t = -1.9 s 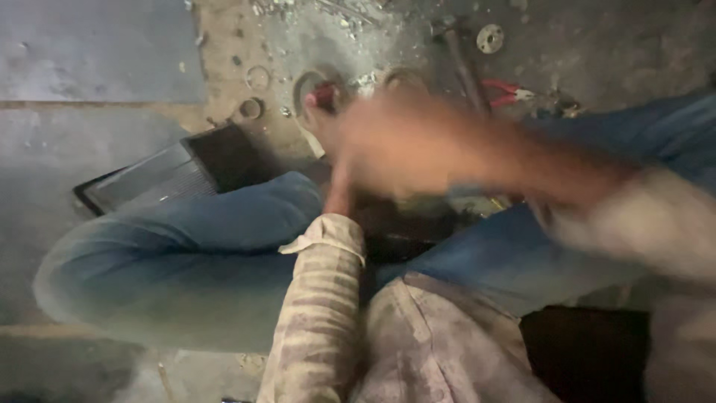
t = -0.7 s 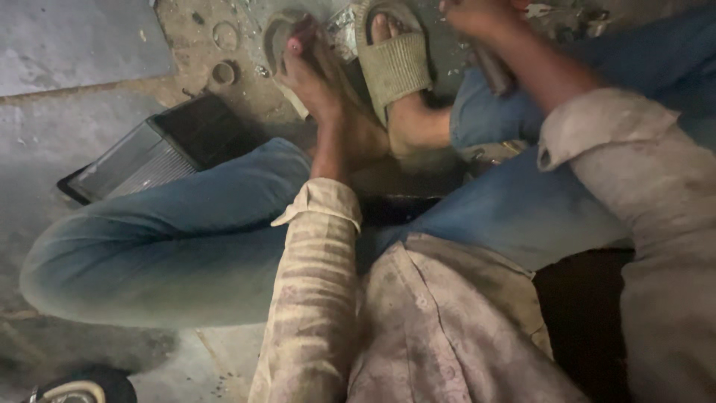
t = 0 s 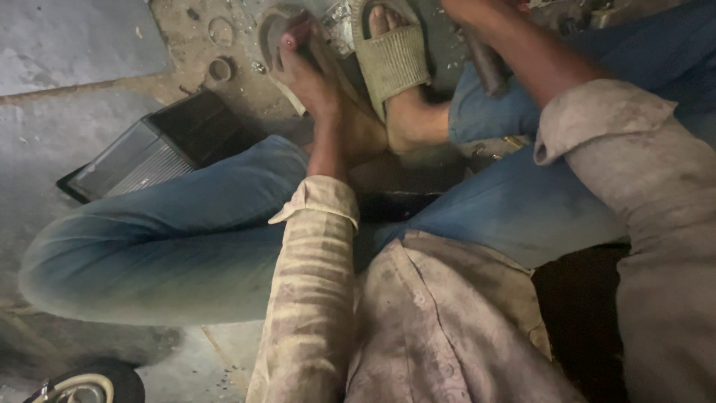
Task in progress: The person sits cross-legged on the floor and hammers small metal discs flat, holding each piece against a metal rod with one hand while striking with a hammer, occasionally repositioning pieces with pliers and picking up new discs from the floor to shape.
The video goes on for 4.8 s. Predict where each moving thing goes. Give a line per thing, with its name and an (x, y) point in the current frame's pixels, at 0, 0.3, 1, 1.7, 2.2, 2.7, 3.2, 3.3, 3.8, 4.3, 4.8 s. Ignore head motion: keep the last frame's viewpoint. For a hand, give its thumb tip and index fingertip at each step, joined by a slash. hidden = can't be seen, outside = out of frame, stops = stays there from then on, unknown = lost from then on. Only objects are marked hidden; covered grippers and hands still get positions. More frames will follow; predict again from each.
hammer: hidden (466, 23) (383, 19) (388, 17) outside outside (383, 22) (387, 18) (383, 13) outside outside
red-handled screwdriver: (293, 39) (303, 38) hidden hidden outside (285, 16) hidden hidden hidden outside (286, 23)
left hand: (308, 34)/(302, 26) (293, 30)/(301, 19) (329, 29)/(320, 15) (325, 24)/(312, 3) outside (295, 20)/(281, 5) (324, 42)/(313, 30) (319, 37)/(311, 24) (320, 26)/(305, 6) outside (294, 19)/(296, 11)

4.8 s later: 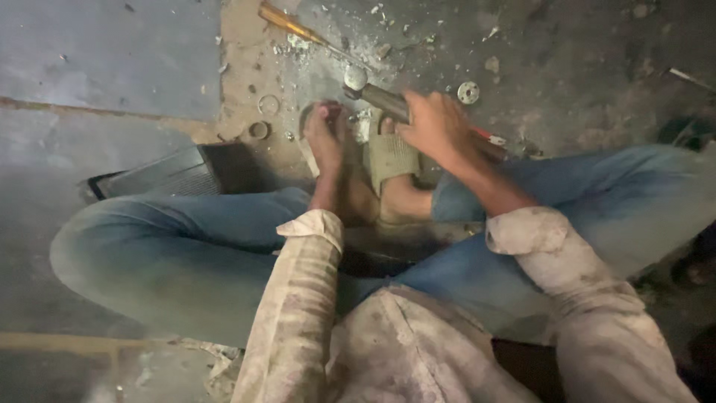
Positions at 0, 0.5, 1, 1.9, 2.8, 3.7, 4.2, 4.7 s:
hammer: (407, 110) (407, 113) (408, 114) (408, 130) (405, 114) (408, 109) (415, 108) (417, 106)
red-handled screwdriver: (328, 112) (338, 116) (342, 118) hidden (337, 89) (327, 108) (326, 89) (313, 93)
left hand: (335, 111)/(336, 107) (346, 121)/(341, 110) (346, 123)/(347, 116) (352, 122)/(352, 111) (346, 96)/(333, 78) (336, 111)/(329, 102) (339, 90)/(314, 71) (332, 95)/(308, 81)
right hand: (399, 125)/(402, 98) (403, 127)/(403, 100) (401, 127)/(398, 95) (398, 146)/(396, 108) (398, 126)/(401, 99) (402, 122)/(407, 99) (408, 118)/(413, 98) (414, 116)/(419, 100)

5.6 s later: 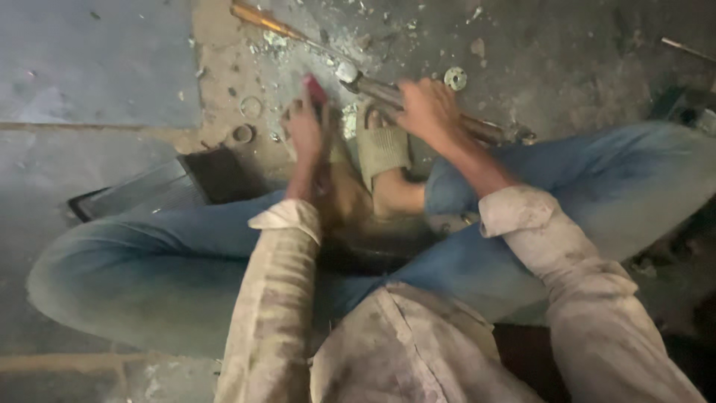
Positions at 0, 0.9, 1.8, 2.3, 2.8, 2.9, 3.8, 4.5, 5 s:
hammer: (405, 101) (402, 99) (388, 125) (389, 129) (412, 82) (424, 72) (490, 79) (485, 89) (485, 89)
red-handled screwdriver: (315, 91) (321, 107) hidden hidden hidden hidden hidden hidden hidden
small dark metal piece: hidden hidden hidden hidden hidden hidden hidden (408, 44) (383, 71)
left hand: (331, 96)/(307, 82) (331, 106)/(323, 99) (333, 116)/(334, 98) (341, 113)/(341, 104) (335, 118)/(327, 96) (333, 116)/(322, 94) (334, 107)/(327, 100) (334, 107)/(324, 99) (327, 100)/(318, 91)
right hand: (401, 114)/(403, 96) (400, 113)/(402, 97) (377, 133)/(376, 102) (387, 144)/(384, 108) (396, 96)/(405, 70) (412, 91)/(424, 72) (473, 74)/(500, 74) (386, 45)/(402, 33) (299, 36)/(299, 22)

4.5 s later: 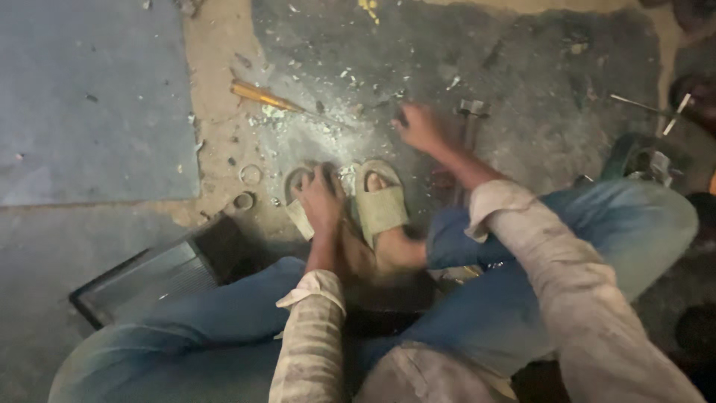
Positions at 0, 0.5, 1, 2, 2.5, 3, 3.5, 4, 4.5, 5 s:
orange-handled screwdriver: (285, 104) (287, 105) (311, 157) (205, 190) (221, 191) (231, 189) (236, 187) (244, 185) (252, 186) (256, 186)
small dark metal piece: (401, 116) (381, 143) (359, 173) hidden hidden (339, 185) (344, 181) (347, 176) (349, 171) (337, 183)
left hand: (334, 173)/(325, 165) (328, 167)/(319, 159) (301, 150)/(302, 141) (198, 209)/(195, 198) (227, 207)/(209, 198) (238, 209)/(215, 199) (243, 208)/(219, 196) (254, 205)/(235, 199) (262, 205)/(240, 200) (266, 204)/(245, 200)
right hand: (382, 118)/(395, 106) (301, 114)/(301, 102) (340, 170)/(343, 156) (340, 185)/(326, 175) (334, 187)/(328, 178) (335, 188)/(330, 180) (338, 180)/(337, 172) (338, 188)/(341, 182) (333, 173)/(341, 165) (340, 193)/(335, 180)

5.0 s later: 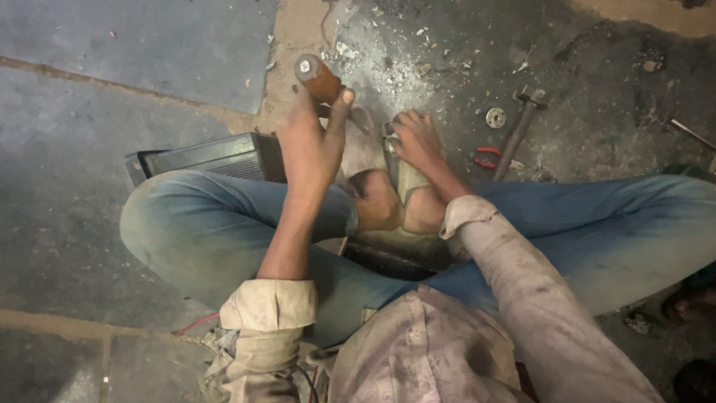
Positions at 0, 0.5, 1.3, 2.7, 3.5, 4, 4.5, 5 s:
orange-handled screwdriver: (331, 94) (338, 95) (341, 91) (341, 91) (340, 91) (338, 89) (342, 90) (362, 114)
shiny metal workpiece: (390, 142) (390, 142) (397, 139) (400, 133) (391, 147) (386, 101) (390, 144) (396, 146)
small dark metal piece: (389, 130) hidden hidden (414, 112) hidden hidden hidden hidden
left hand: (349, 96)/(328, 92) (357, 100)/(333, 96) (359, 97)/(334, 87) (360, 96)/(335, 86) (360, 99)/(337, 89) (356, 94)/(332, 85) (362, 93)/(338, 82) (379, 117)/(359, 101)
right hand: (390, 140)/(388, 126) (387, 142)/(389, 133) (390, 140)/(403, 115) (390, 113)/(400, 96) (397, 156)/(391, 118) (388, 116)/(386, 80) (396, 153)/(387, 118) (467, 111)/(503, 103)

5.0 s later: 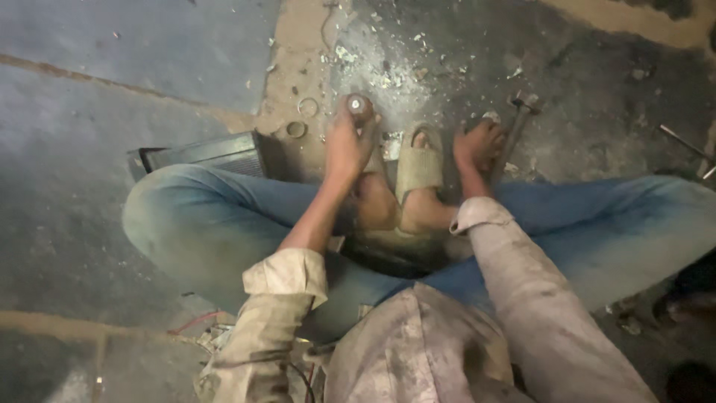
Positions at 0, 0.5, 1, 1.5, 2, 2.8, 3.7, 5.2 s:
hammer: (512, 137) (517, 136) (520, 134) (520, 135) (526, 131) (591, 133) (557, 145) (544, 168)
orange-handled screwdriver: (360, 114) (370, 119) (376, 123) (378, 125) (393, 139) (389, 141) (385, 144) (390, 147)
left hand: (377, 118)/(358, 102) (386, 126)/(369, 102) (392, 128)/(378, 107) (392, 130)/(379, 111) (392, 149)/(402, 118) (392, 150)/(396, 128) stops
right hand: (462, 114)/(497, 107) (492, 134)/(528, 137) (490, 135)/(535, 141) (490, 133)/(537, 141) (500, 120)/(515, 126) (501, 128)/(515, 126) (475, 156)/(482, 136) (465, 173)/(480, 154)

